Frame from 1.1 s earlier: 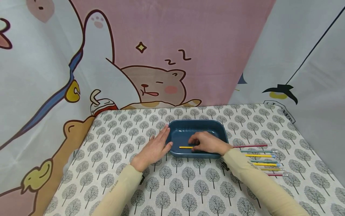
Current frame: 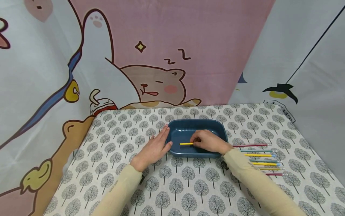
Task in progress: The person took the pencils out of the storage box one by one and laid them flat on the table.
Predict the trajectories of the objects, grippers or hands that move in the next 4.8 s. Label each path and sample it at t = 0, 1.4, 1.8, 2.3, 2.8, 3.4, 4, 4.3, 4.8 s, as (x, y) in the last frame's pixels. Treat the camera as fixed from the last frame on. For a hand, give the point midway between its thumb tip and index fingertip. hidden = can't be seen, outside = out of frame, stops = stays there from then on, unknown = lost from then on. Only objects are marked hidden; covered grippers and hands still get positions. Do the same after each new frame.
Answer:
yellow pencil: (198, 143) (201, 139) (207, 141) (217, 145) (225, 148) (238, 155) (246, 162) (251, 165) (256, 172)
right hand: (196, 144) (198, 140) (205, 142) (215, 146) (224, 150) (236, 157) (245, 163) (249, 166) (253, 173)

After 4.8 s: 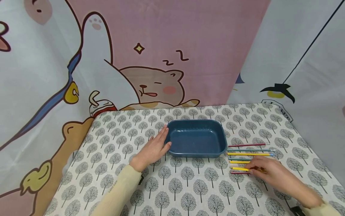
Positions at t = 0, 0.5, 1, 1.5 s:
yellow pencil: (254, 171) (257, 176) stops
right hand: (251, 171) (255, 177) (253, 180) (252, 179)

